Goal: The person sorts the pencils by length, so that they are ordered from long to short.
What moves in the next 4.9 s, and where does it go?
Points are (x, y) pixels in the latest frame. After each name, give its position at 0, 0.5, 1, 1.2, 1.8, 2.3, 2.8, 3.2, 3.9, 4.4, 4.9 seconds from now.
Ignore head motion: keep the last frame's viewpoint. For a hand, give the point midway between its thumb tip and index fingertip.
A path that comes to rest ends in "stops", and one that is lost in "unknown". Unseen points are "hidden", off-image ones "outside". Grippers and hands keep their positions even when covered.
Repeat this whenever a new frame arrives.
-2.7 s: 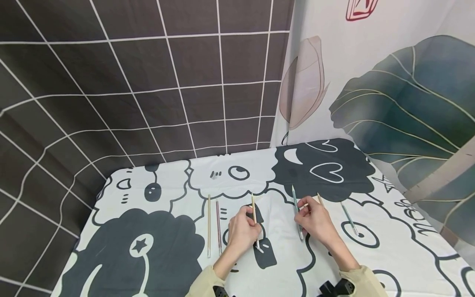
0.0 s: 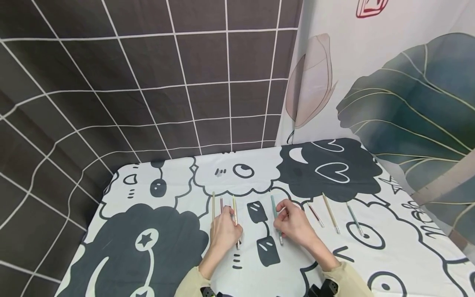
blue-green pencil: (277, 219) (265, 220) (254, 220) (250, 221) (247, 223) (245, 222) (242, 222) stops
right hand: (282, 218) (269, 220) (259, 220) (255, 222) (251, 223) (250, 222) (247, 222) (246, 223) stops

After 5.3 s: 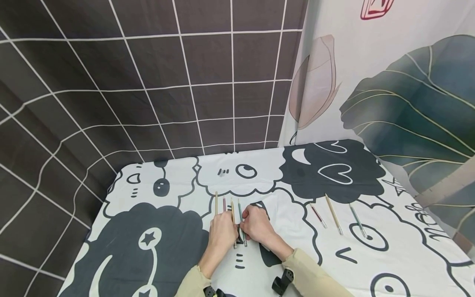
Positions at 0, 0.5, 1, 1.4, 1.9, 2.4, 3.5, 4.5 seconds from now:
left hand: (237, 225) (237, 226) (239, 223) (242, 216) (249, 216) (259, 214) (289, 216) (306, 220)
right hand: (247, 223) (246, 223) (248, 222) (253, 220) (263, 216) (285, 216) (320, 212) (343, 213)

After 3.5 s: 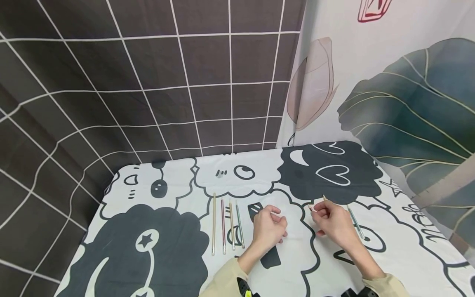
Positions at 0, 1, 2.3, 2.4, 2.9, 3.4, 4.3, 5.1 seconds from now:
left hand: (287, 217) (304, 221) (327, 221) (329, 221) (332, 219) (337, 217) (340, 217) (342, 220)
right hand: (318, 213) (341, 214) (353, 217) (353, 218) (358, 218) (363, 219) (367, 220) (363, 222)

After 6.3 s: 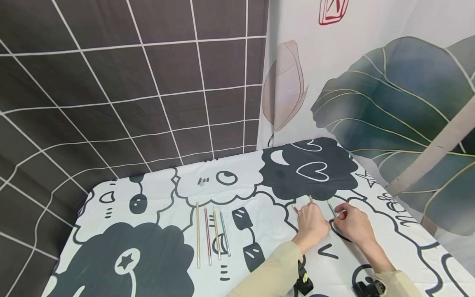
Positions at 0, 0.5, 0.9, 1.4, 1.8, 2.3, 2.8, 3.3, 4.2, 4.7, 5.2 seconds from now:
yellow pencil: (317, 214) (321, 217) (322, 217) (319, 215) (306, 213) (294, 212) (275, 215) (263, 218) (252, 220) (244, 223) (237, 224)
green pencil: (336, 217) (336, 217) (336, 217) (333, 216) (326, 214) (316, 212) (305, 212) (294, 214) (280, 216) (276, 216) (274, 217)
left hand: (326, 222) (328, 227) (329, 228) (323, 221) (311, 220) (298, 219) (280, 222) (267, 224) (256, 226) (248, 229) (241, 230)
right hand: (343, 218) (344, 219) (343, 218) (341, 218) (333, 215) (323, 214) (311, 213) (299, 214) (286, 217) (282, 217) (279, 218)

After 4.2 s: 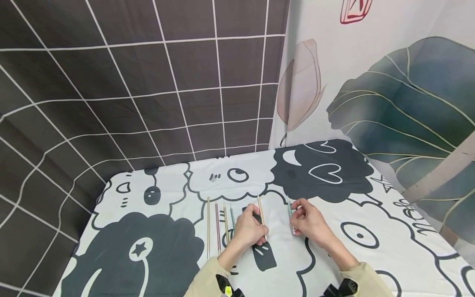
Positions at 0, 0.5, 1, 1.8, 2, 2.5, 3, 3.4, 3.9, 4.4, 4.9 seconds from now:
yellow pencil: (262, 218) (254, 220) (248, 221) (244, 222) stops
green pencil: (291, 216) (286, 216) (284, 216) (282, 217) (281, 216) (281, 216) (277, 217) (266, 218) (257, 220) (252, 220) (250, 221)
left hand: (266, 224) (258, 226) (251, 227) (246, 228) (246, 229) (245, 230) stops
right hand: (297, 217) (292, 217) (290, 218) (287, 218) (287, 218) (286, 219) (283, 218) (272, 220) (262, 222) (257, 223) (255, 224)

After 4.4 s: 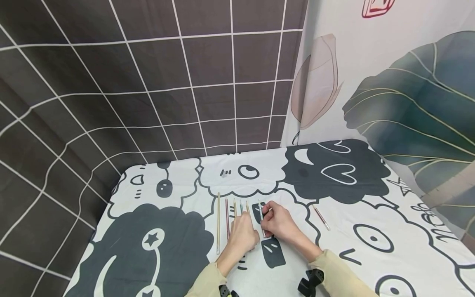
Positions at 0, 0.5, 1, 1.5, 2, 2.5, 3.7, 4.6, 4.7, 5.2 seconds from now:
left hand: (255, 229) (254, 230) (254, 231) (255, 230) (255, 231) (256, 230) (246, 224) (245, 229) stops
right hand: (267, 221) (265, 221) (264, 223) (263, 224) (264, 224) (264, 224) (303, 210) (326, 213) stops

